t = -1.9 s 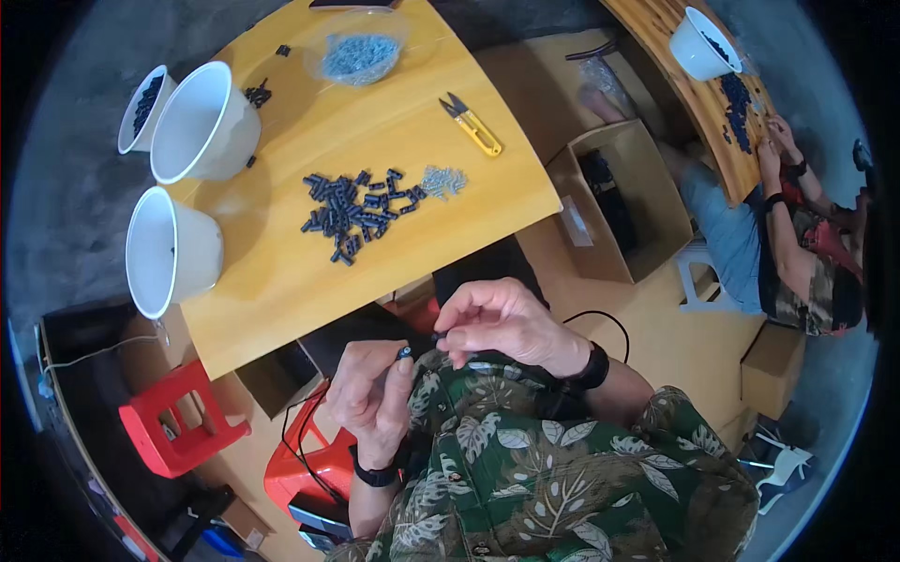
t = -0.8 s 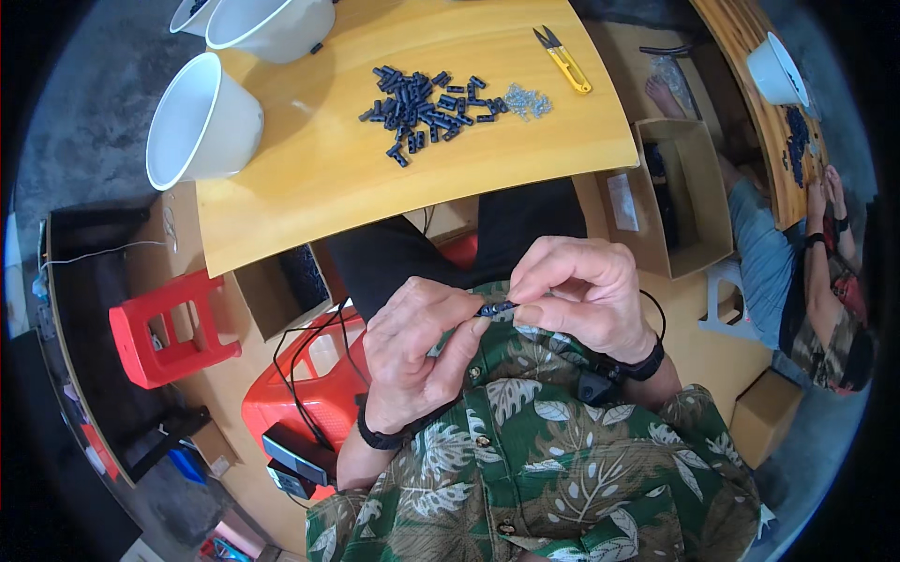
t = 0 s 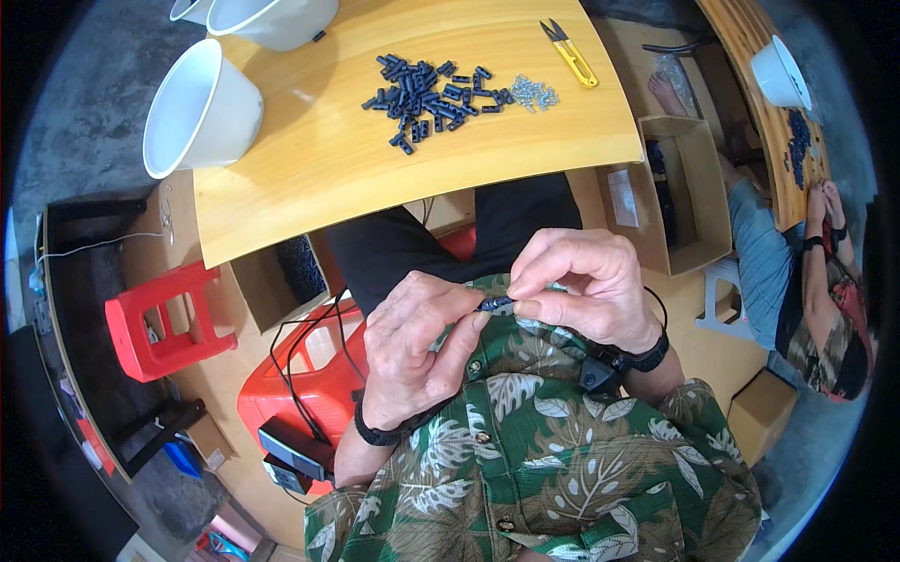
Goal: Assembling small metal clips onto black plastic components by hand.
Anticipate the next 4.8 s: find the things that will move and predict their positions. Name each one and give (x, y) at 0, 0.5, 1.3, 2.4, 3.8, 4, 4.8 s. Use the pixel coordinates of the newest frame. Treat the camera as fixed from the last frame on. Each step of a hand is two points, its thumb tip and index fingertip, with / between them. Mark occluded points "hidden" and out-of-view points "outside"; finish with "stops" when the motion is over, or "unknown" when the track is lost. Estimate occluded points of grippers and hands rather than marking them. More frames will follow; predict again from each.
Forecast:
black plastic sleeve: (487, 305) (482, 302) (485, 311) (486, 307) (485, 263) (483, 242) (474, 258)
black plastic insert: (503, 301) (493, 300) (494, 311) (497, 305) (495, 255) (494, 237) hidden
left hand: (484, 312)/(478, 301) (474, 316)/(474, 301) (481, 321)/(478, 309) (481, 318)/(474, 306) (483, 280)/(473, 265) (477, 261)/(470, 244) (469, 267)/(460, 247)

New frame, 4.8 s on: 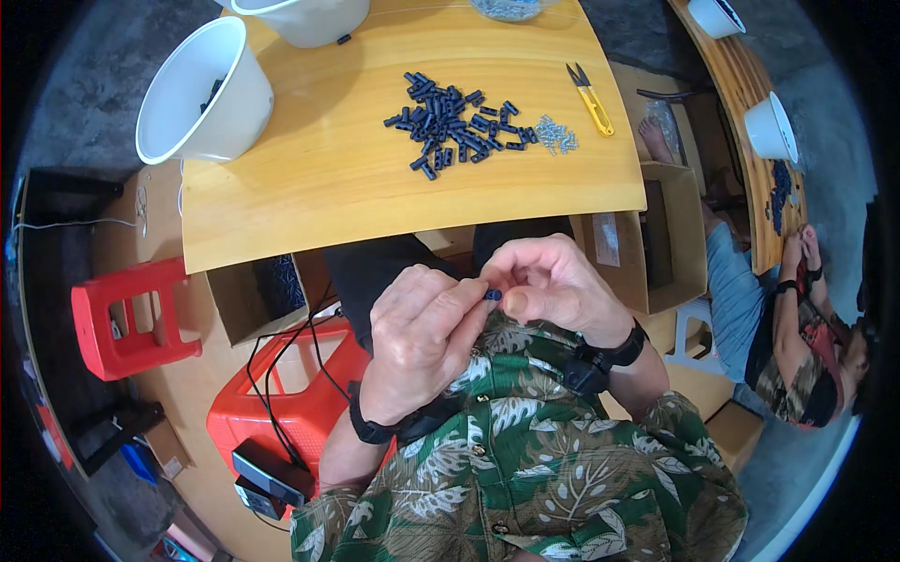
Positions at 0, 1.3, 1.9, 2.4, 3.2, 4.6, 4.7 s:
black plastic sleeve: (492, 295) (392, 290) hidden hidden hidden hidden hidden
black plastic sleeve: (427, 173) (427, 173) (427, 173) (427, 173) (425, 173) (478, 273) (481, 273)
left hand: (483, 303)/(481, 284) (393, 298)/(383, 287) (206, 304)/(206, 292) (390, 195)/(387, 184) (422, 182)/(409, 179) (470, 297)/(467, 269) (466, 295)/(465, 271)
right hand: (498, 307)/(486, 291) (484, 212)/(486, 215) (516, 159)/(519, 172) (506, 160)/(510, 174) (499, 161)/(507, 175) (484, 281)/(487, 268) (483, 282)/(492, 268)

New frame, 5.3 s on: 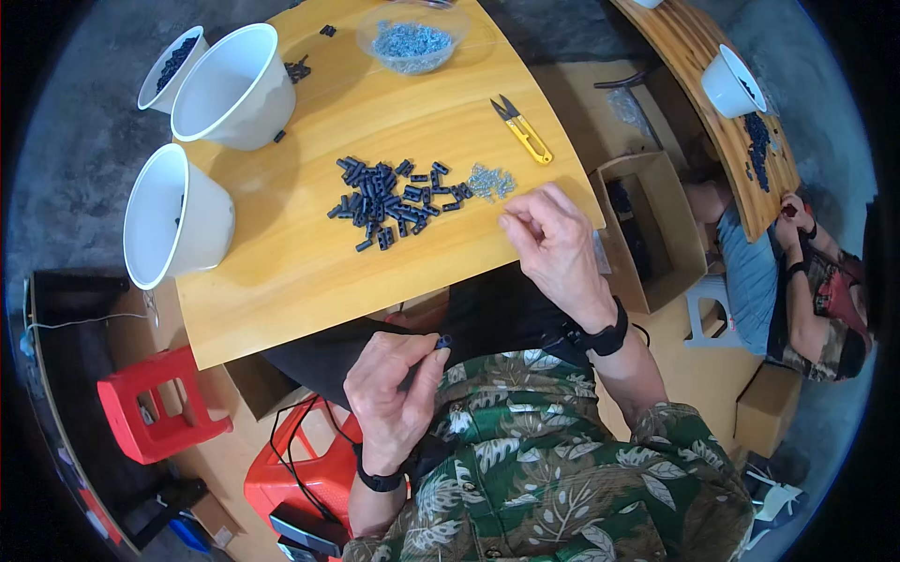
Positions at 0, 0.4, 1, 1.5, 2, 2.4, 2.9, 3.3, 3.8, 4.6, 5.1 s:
black plastic sleeve: (442, 343) (443, 343) (439, 356) (433, 362) (437, 358) (434, 364) (425, 357) (411, 343) (394, 342) stops
small metal spring clip: hidden (489, 197) (481, 326) (449, 356) (448, 354) hidden hidden hidden hidden hidden hidden
left hand: (441, 353)/(432, 342) (443, 353)/(434, 343) (444, 360)/(434, 351) (440, 367)/(427, 358) (439, 367)/(432, 351) (434, 368)/(429, 360) (432, 367)/(424, 356) (422, 355)/(412, 338) (407, 349)/(395, 340) unknown
right hand: (508, 222)/(511, 220) (497, 202)/(498, 199) (490, 324)/(488, 319) (462, 354)/(456, 331) (461, 351)/(453, 337) (459, 361)/(447, 339) (445, 354)/(447, 347) (429, 344)/(432, 338) (394, 234)/(375, 216) (399, 230)/(392, 216) (368, 237)/(382, 225)

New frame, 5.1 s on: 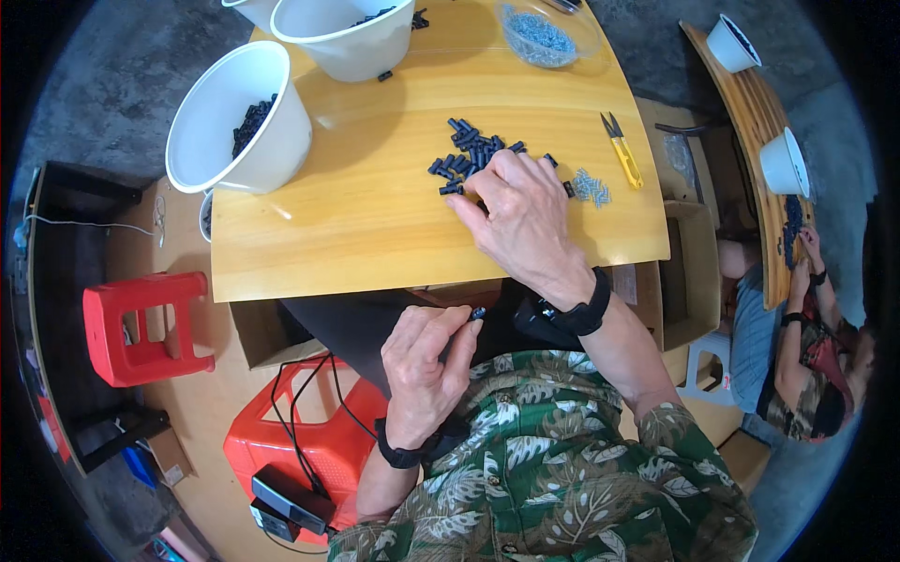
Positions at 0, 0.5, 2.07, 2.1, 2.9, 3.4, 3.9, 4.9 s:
black plastic sleeve: (477, 313) (478, 316) (523, 352) (521, 352) (528, 353) (524, 353) (529, 358) (520, 285)
black plastic insert: hidden (508, 194) (538, 347) (536, 347) (543, 349) (535, 351) (540, 353) (528, 279)
left hand: (472, 322)/(466, 311) (471, 328)/(466, 315) (511, 361)/(517, 350) (511, 360)/(517, 350) (516, 362)/(521, 351) (512, 363)/(516, 349) (522, 366)/(521, 355) (511, 296)/(510, 279)
right hand: (460, 205)/(478, 197) (514, 202)/(522, 199) (550, 346)/(550, 346) (548, 347)/(549, 346) (550, 353)/(552, 344) (542, 353)/(543, 344) (546, 355)/(544, 348) (537, 280)/(531, 278)

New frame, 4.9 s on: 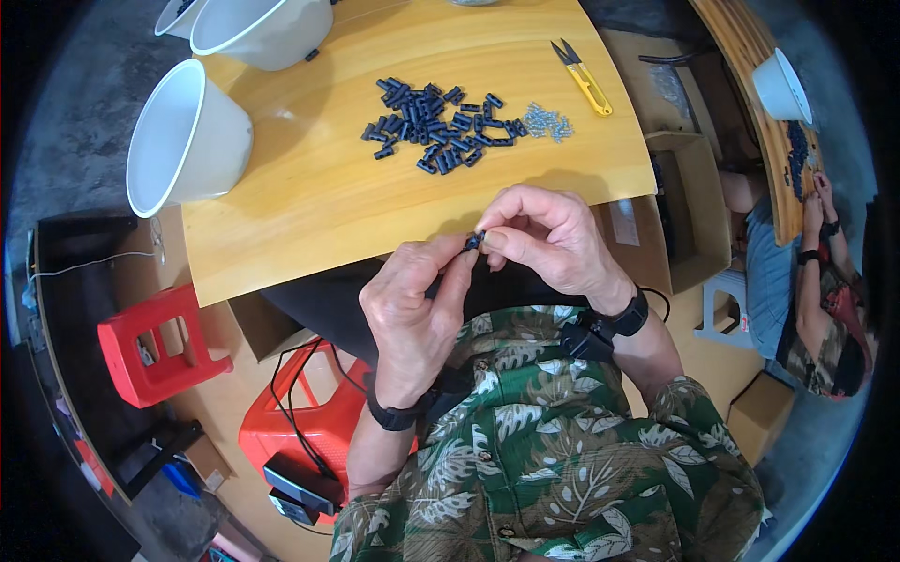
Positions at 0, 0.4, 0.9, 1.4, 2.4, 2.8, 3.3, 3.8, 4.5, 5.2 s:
black plastic sleeve: (472, 243) (478, 259) (484, 296) (382, 308) (264, 319) hidden hidden hidden hidden hidden
left hand: (466, 257)/(459, 238) (470, 272)/(464, 252) (481, 308)/(478, 283) (482, 319)/(474, 301) (266, 324)/(268, 315) (224, 343)/(220, 335) (361, 190)/(345, 159) (414, 108)/(399, 76) (444, 152)/(410, 103) (467, 167)/(412, 111)
right hand: (490, 235)/(484, 234) (493, 254)/(487, 250) (496, 323)/(459, 293) (477, 328)/(438, 309) (474, 168)/(480, 176) (477, 169)/(482, 177) (473, 179)/(476, 184) (472, 176)/(474, 181) (522, 155)/(519, 134) (493, 153)/(491, 128)

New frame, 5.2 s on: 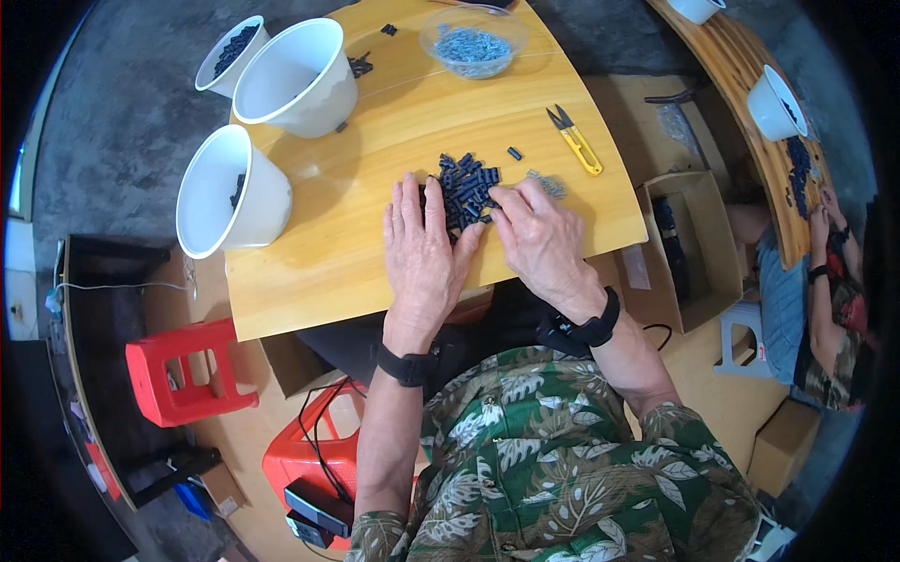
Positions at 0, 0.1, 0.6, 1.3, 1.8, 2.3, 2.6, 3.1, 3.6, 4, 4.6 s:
pile of black plastic parts: (464, 192) (463, 192) (454, 194) (445, 210) (438, 211) (452, 204) stops
black plastic sleeve: hidden hidden hidden hidden (424, 261) (423, 262) (466, 312) (473, 336) stops
left hand: (479, 229)/(430, 180) (479, 230)/(429, 181) (485, 236)/(427, 180) (470, 240)/(423, 182) (415, 310)/(367, 261) (417, 322)/(393, 290) (437, 340)/(423, 317) (470, 347)/(466, 325) (474, 350)/(467, 337) stops
right hand: (500, 215)/(497, 194) (501, 217)/(500, 193) (466, 178)/(483, 150) (444, 190)/(449, 167) (460, 204)/(457, 186) (436, 266)/(434, 259) (478, 308)/(461, 303) (484, 338)/(483, 328) (480, 342)/(479, 333) (553, 245)/(553, 241) (534, 251)/(531, 202)

